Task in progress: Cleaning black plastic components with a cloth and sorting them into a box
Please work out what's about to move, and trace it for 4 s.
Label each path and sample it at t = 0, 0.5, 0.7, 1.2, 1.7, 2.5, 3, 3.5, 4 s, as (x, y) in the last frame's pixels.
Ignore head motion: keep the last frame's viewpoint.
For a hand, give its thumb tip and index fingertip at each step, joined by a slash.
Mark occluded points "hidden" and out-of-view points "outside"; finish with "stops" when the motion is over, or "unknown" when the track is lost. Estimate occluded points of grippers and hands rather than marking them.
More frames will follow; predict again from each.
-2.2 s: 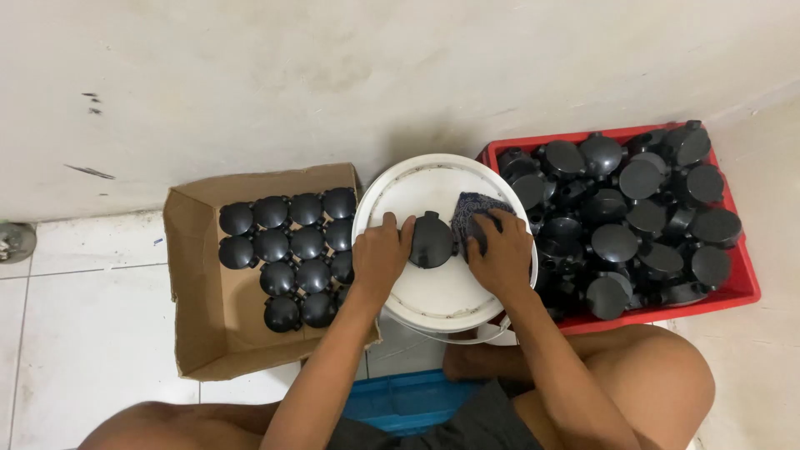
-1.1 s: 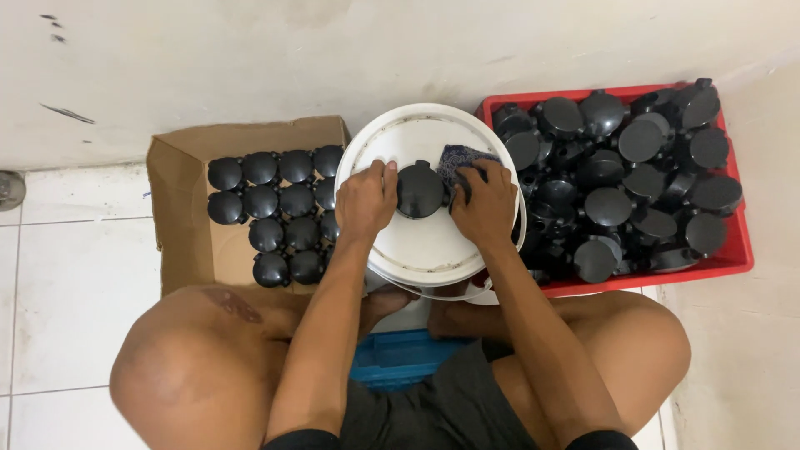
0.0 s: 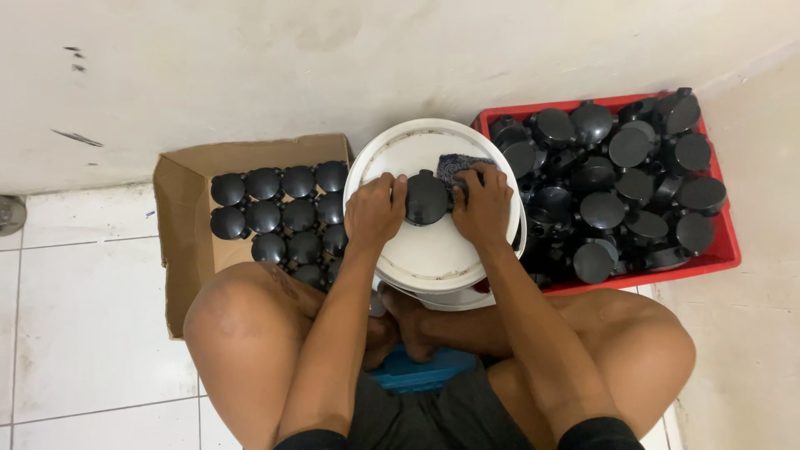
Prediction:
left hand: (403, 179)/(395, 195) (407, 180)/(395, 193) (408, 180)/(395, 191) (410, 178)/(395, 189) (415, 183)/(398, 191) (421, 180)/(397, 189) (420, 184)/(399, 188) (417, 180)/(398, 186) (422, 186)/(401, 185)

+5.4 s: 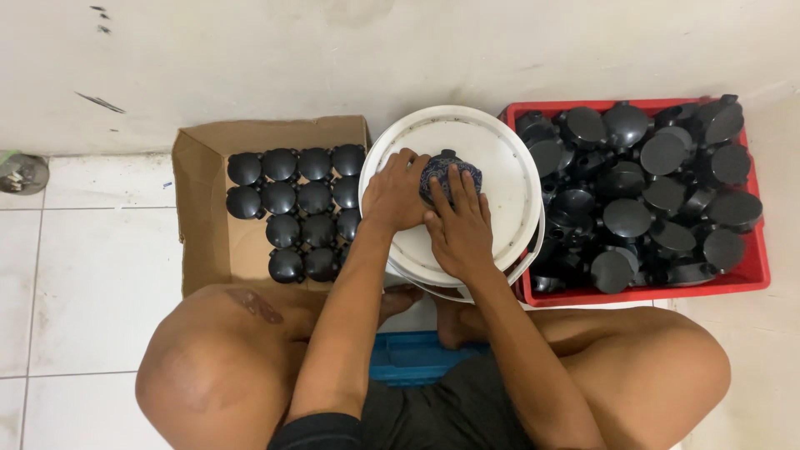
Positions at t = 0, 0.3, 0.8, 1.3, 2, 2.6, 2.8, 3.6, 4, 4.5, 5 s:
dark blue patterned cloth: (450, 180) (450, 181) (452, 176) (450, 171) (446, 162) (446, 161) (445, 181) (454, 187) (486, 185) (485, 191) (449, 172)
right hand: (429, 212)/(432, 180) (428, 211)/(432, 181) (432, 200)/(433, 171) (434, 191)/(439, 164) (423, 189)/(427, 159) (426, 189)/(432, 159) (424, 222)/(425, 189) (456, 216)/(441, 186) (516, 162)/(491, 157) (521, 155)/(482, 166) (423, 220)/(421, 184)

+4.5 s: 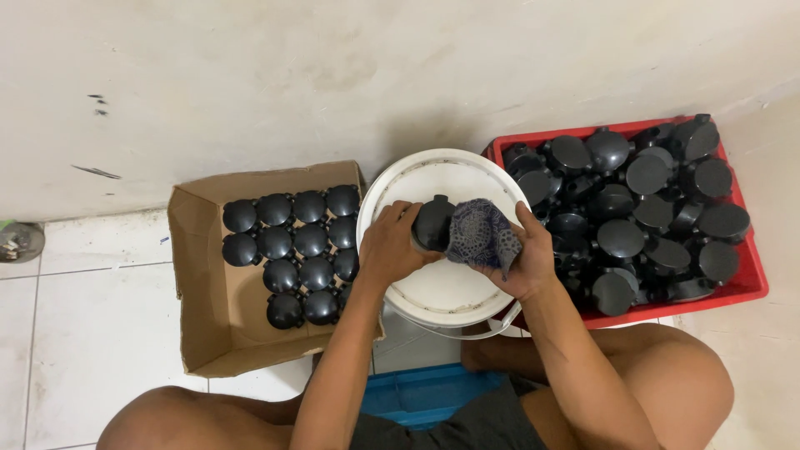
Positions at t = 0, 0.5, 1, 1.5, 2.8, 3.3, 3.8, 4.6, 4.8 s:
dark blue patterned cloth: (482, 236) (445, 219) (439, 217) (441, 216) (442, 222) (454, 217) (460, 217) (447, 205) (447, 223)
left hand: (445, 255)/(424, 208) (430, 243)/(419, 200) (416, 245)/(406, 186) (417, 250)/(406, 191) (420, 246)/(407, 190) (437, 260)/(412, 188) (438, 260)/(418, 189) (430, 249)/(417, 187) (424, 247)/(409, 188)
right hand: (514, 200)/(477, 211) (424, 269)/(418, 232) (409, 277)/(411, 235) (410, 271)/(411, 229) (415, 275)/(413, 239) (452, 232)/(458, 207) (462, 226)/(466, 207) (423, 241)/(419, 208) (417, 277)/(413, 237)

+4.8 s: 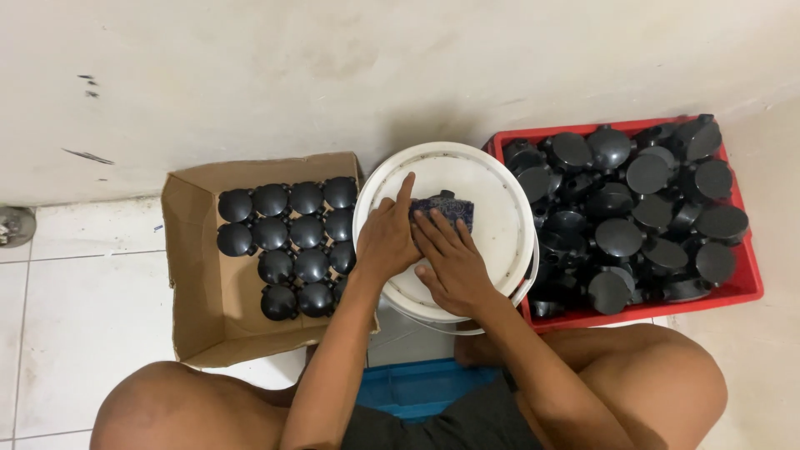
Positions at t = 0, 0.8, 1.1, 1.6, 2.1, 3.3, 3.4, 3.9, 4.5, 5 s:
dark blue patterned cloth: (445, 214) (442, 196) (451, 210) (474, 248) (468, 246) (450, 194) (468, 195) (479, 221) (462, 226) (465, 236)
left hand: (420, 238)/(408, 177) (430, 246)/(414, 177) (435, 250)/(415, 179) (434, 250)/(419, 186) (442, 250)/(426, 194) (428, 245)/(421, 180) (437, 248)/(430, 191) (436, 250)/(434, 195) (439, 249)/(432, 196) (443, 253)/(437, 201)
right hand: (413, 268)/(410, 227) (432, 216)/(434, 187) (456, 219)/(459, 197) (483, 234)/(497, 213) (460, 233)/(469, 211) (426, 227)/(428, 197) (446, 223)/(449, 194) (477, 233)/(498, 198) (453, 233)/(464, 203) (456, 237)/(461, 225)

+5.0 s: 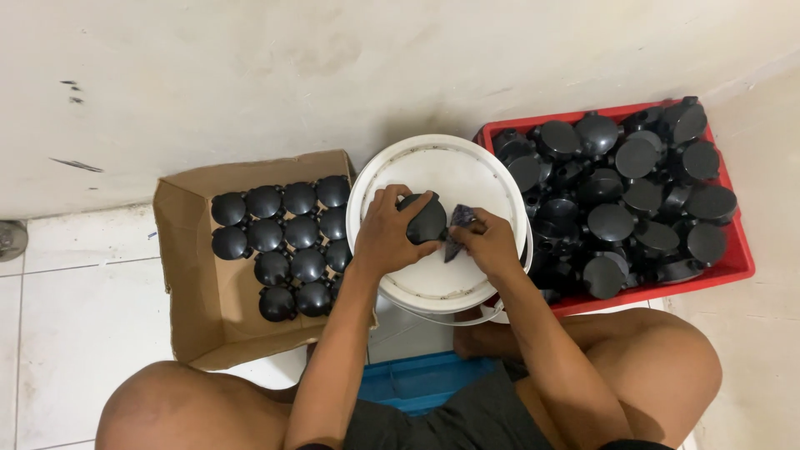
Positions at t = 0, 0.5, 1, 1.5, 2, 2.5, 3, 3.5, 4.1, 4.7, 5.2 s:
dark blue patterned cloth: (459, 229) (457, 218) (455, 228) (470, 201) (464, 214) (478, 216) (448, 189) (445, 194) (453, 215) (464, 214) (430, 208)
left hand: (437, 246)/(429, 195) (439, 241)/(426, 191) (433, 244)/(427, 189) (424, 247)/(435, 199) (423, 247)/(435, 199) (437, 231)/(434, 194) (434, 226)/(431, 190) (433, 229)/(431, 193) (426, 220)/(416, 194) (441, 242)/(416, 180) (427, 250)/(409, 175)
right hand: (449, 231)/(453, 218) (441, 234)/(451, 212) (449, 243)/(452, 219) (477, 220)/(483, 185) (451, 226)/(458, 197) (468, 217)/(471, 205) (449, 231)/(438, 187) (444, 242)/(432, 199) (447, 224)/(444, 212) (461, 229)/(470, 188) (424, 246)/(428, 206)

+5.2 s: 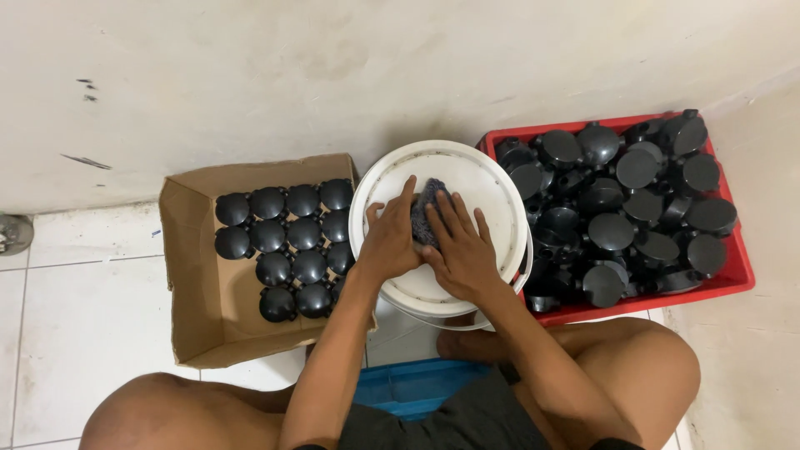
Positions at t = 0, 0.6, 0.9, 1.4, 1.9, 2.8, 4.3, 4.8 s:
dark blue patterned cloth: (430, 210) (434, 208) (441, 236) (431, 225) (429, 219) (441, 213) (467, 220) (452, 250)
left hand: (426, 251)/(410, 177) (424, 248)/(410, 179) (427, 247)/(407, 175) (420, 244)/(406, 176) (419, 248)/(401, 180) (421, 250)/(407, 179) (437, 252)/(434, 188) (439, 243)/(419, 180)
right hand: (423, 247)/(428, 208) (413, 248)/(426, 204) (423, 274)/(430, 234) (416, 270)/(417, 231) (411, 263)/(414, 224) (407, 254)/(411, 214) (473, 226)/(467, 210) (468, 214)/(449, 222)

